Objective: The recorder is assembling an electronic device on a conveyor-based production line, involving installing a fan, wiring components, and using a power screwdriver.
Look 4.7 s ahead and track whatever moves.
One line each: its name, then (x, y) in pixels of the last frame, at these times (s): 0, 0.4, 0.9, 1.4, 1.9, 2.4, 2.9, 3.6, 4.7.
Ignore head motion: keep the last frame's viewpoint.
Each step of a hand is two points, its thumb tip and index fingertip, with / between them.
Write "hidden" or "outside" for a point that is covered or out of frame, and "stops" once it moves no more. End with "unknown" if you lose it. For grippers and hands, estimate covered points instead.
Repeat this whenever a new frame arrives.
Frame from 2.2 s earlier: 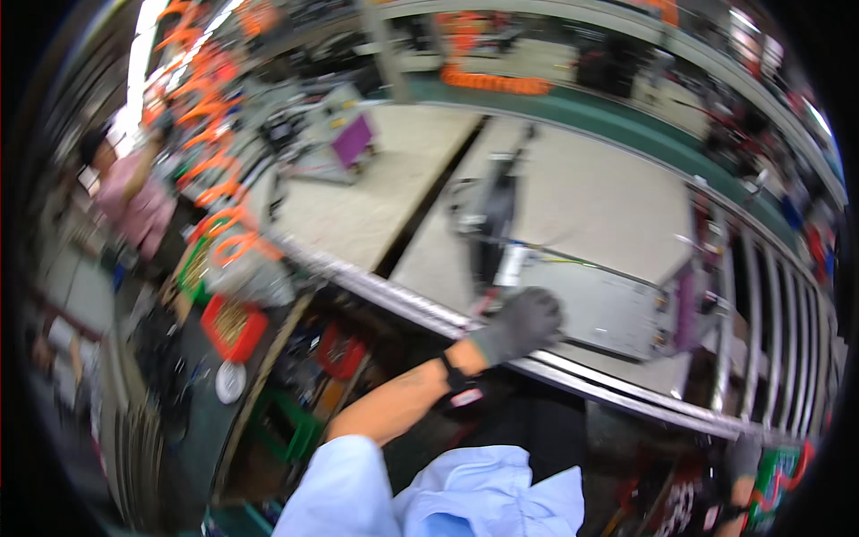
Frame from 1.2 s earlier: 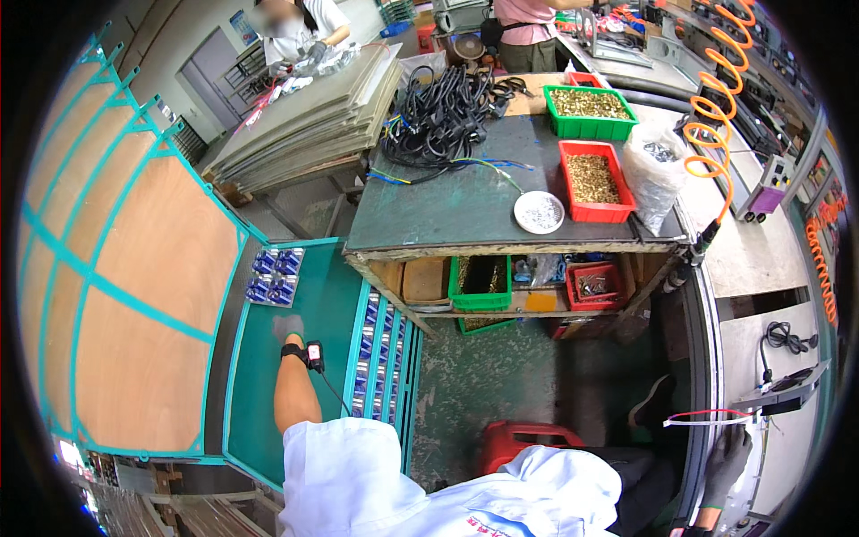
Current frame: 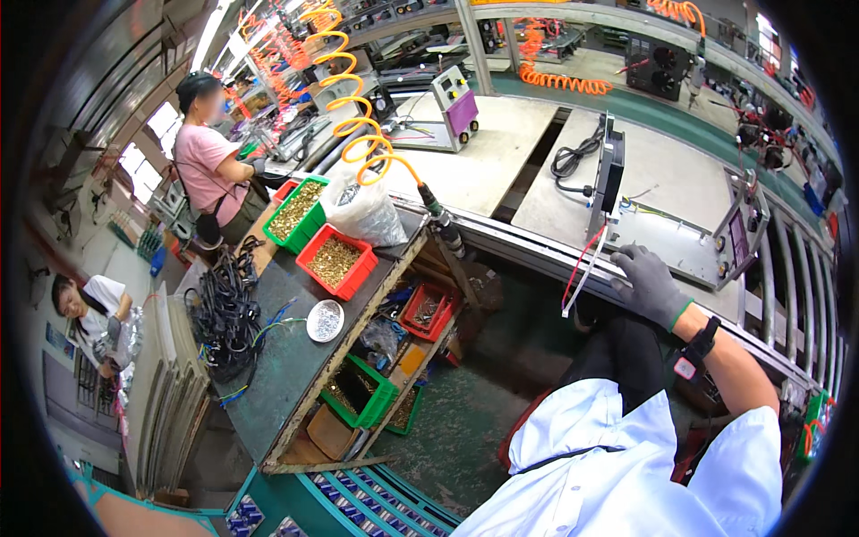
green circuit board with blue capacitors: hidden (275, 500) (534, 199) (546, 209) (605, 237) (694, 213) (666, 204) (657, 206) (659, 214)
green circuit board with blue capacitors: hidden (314, 495) (531, 288) (535, 311) (304, 365) (281, 361) stops
left hand: (291, 510)/(279, 517) (324, 503)/(301, 501) (517, 312)/(524, 270) (523, 329)/(530, 311) (323, 380)/(292, 371) (385, 328)/(370, 301) (629, 270)/(627, 255) (631, 273)/(629, 265) (632, 271)/(630, 262)
right hand: (619, 284)/(617, 261) (624, 261)/(617, 240) (531, 236)/(520, 196) (536, 245)/(536, 226) (619, 220)/(591, 238) (686, 228)/(681, 224) (647, 218)/(658, 201) (648, 218)/(655, 201) (647, 222)/(657, 211)

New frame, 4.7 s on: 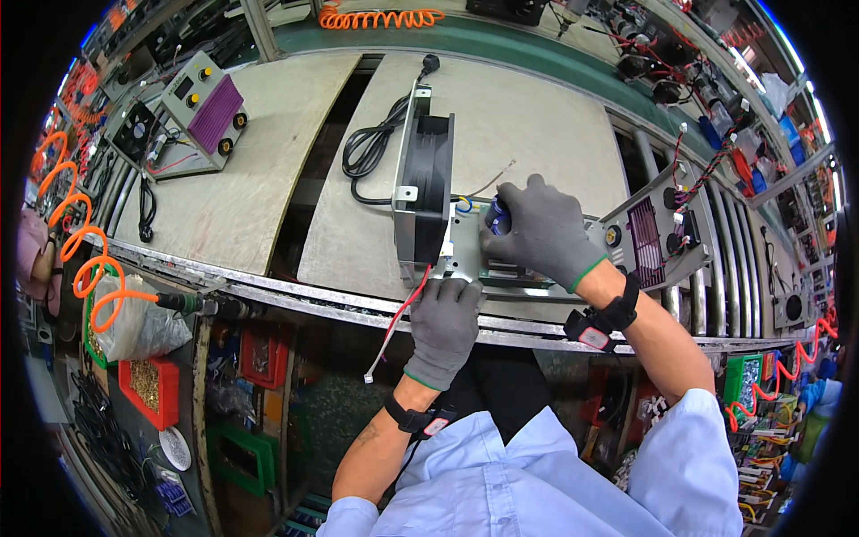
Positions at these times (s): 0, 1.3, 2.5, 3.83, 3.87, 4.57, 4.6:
small white bowl of screws: (174, 448) (174, 448) (174, 448) (411, 409) (441, 397) (527, 337) (527, 337)
pneumatic screwdriver with orange hose: (572, 12) (572, 12) outside (676, 297) (676, 299) (682, 311) (687, 312)
left hand: (480, 297)/(475, 286) (473, 299)/(470, 286) (476, 309)/(481, 287) (419, 416)/(372, 386) (448, 408)/(410, 371) (529, 358)/(520, 313) (529, 359)/(519, 313)
right hand: (495, 229)/(511, 204) (452, 189)/(446, 185) outside (594, 293)/(602, 283) (595, 294)/(602, 285) (595, 309)/(609, 287) (597, 308)/(611, 288)

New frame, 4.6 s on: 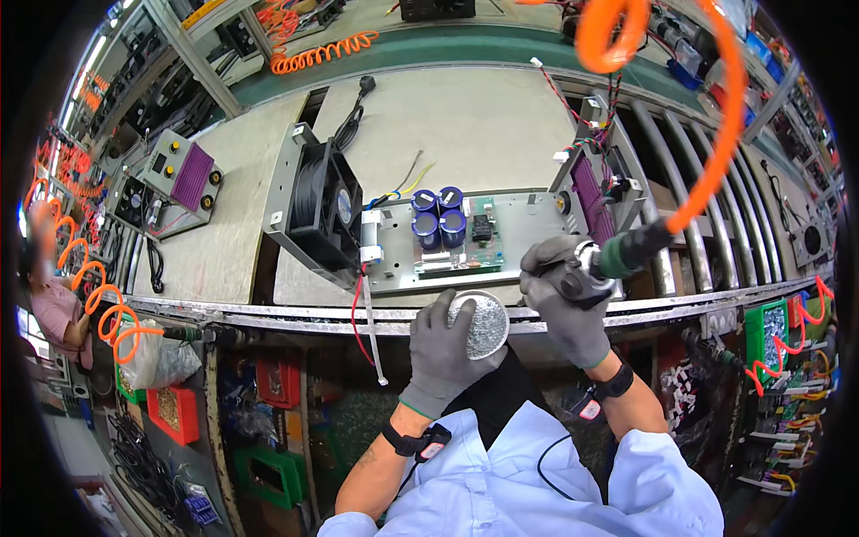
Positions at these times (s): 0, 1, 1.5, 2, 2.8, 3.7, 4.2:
pneumatic screwdriver with orange hose: (604, 266) (545, 217) (450, 174) (564, 203) (545, 239) (571, 170) (568, 171)
right hand: (528, 283)/(536, 257) (451, 262)/(457, 220) (388, 227)/(386, 203) (451, 248)/(454, 220) (470, 269)/(471, 243) (504, 210)/(508, 184) (509, 208)/(512, 187)

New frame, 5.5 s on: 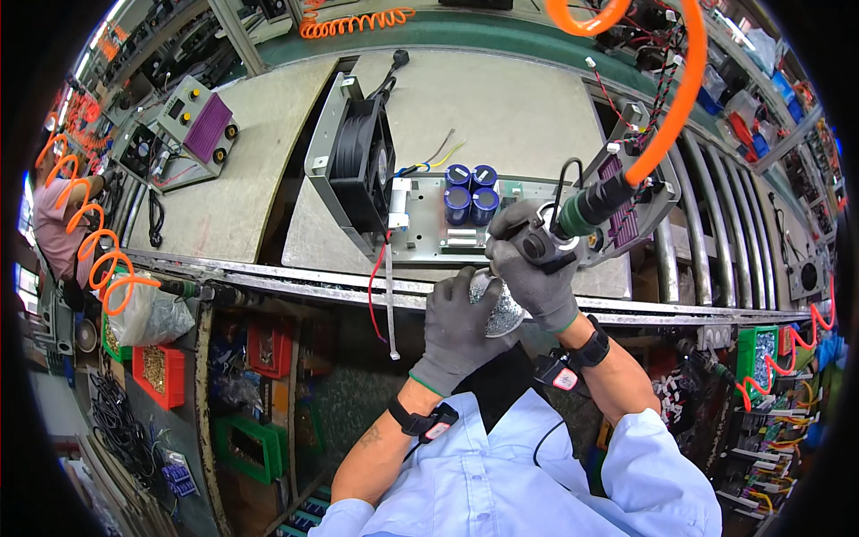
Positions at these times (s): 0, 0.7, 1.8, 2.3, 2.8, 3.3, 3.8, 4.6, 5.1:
small white bowl of screws: (495, 303) (497, 306) (495, 305) (497, 303) (499, 304) (500, 307) (501, 306) (499, 318) (502, 320)
pneumatic screwdriver with orange hose: (564, 226) (581, 99) (583, 226) (582, 192) (445, 55) (436, 57) (429, 59) outside outside
left hand: (511, 329)/(499, 282) (511, 329)/(481, 285) (511, 326)/(485, 282) (515, 327)/(486, 282) (516, 327)/(486, 281) (516, 331)/(487, 281) (519, 331)/(490, 280) (514, 340)/(489, 290) (514, 343)/(491, 293)
right hand: (497, 245)/(501, 221) (537, 118)/(543, 102) (502, 247)/(516, 216) (504, 215)/(515, 185) (431, 101)/(432, 85) (425, 113)/(430, 99) (420, 119)/(427, 105) outside outside/(512, 1)

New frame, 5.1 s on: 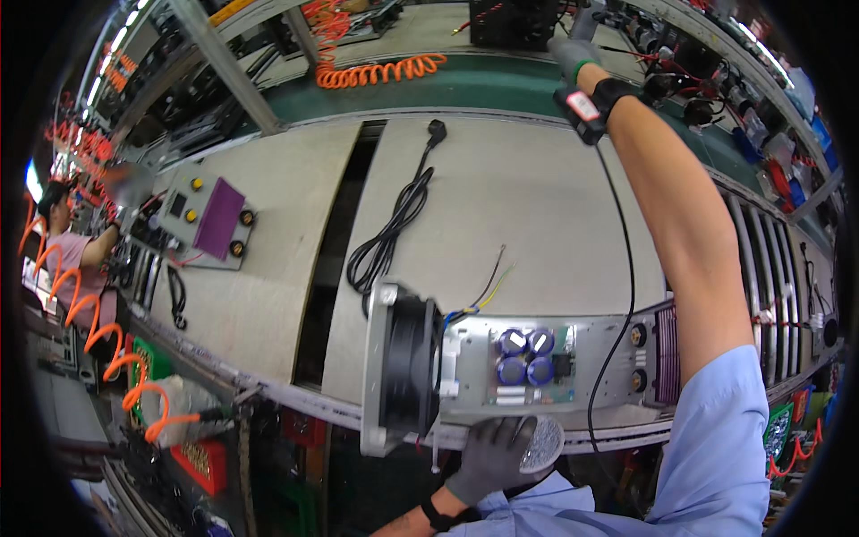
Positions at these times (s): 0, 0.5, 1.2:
small white bowl of screws: (538, 444) (436, 494) (232, 510)
pneumatic screwdriver with orange hose: (585, 24) (604, 33) (604, 33)
left hand: (546, 462)/(531, 422) (457, 501)/(410, 482) (244, 507)/(212, 510)
right hand: (549, 39)/(560, 51) (463, 243)/(467, 238) (507, 267)/(509, 260)

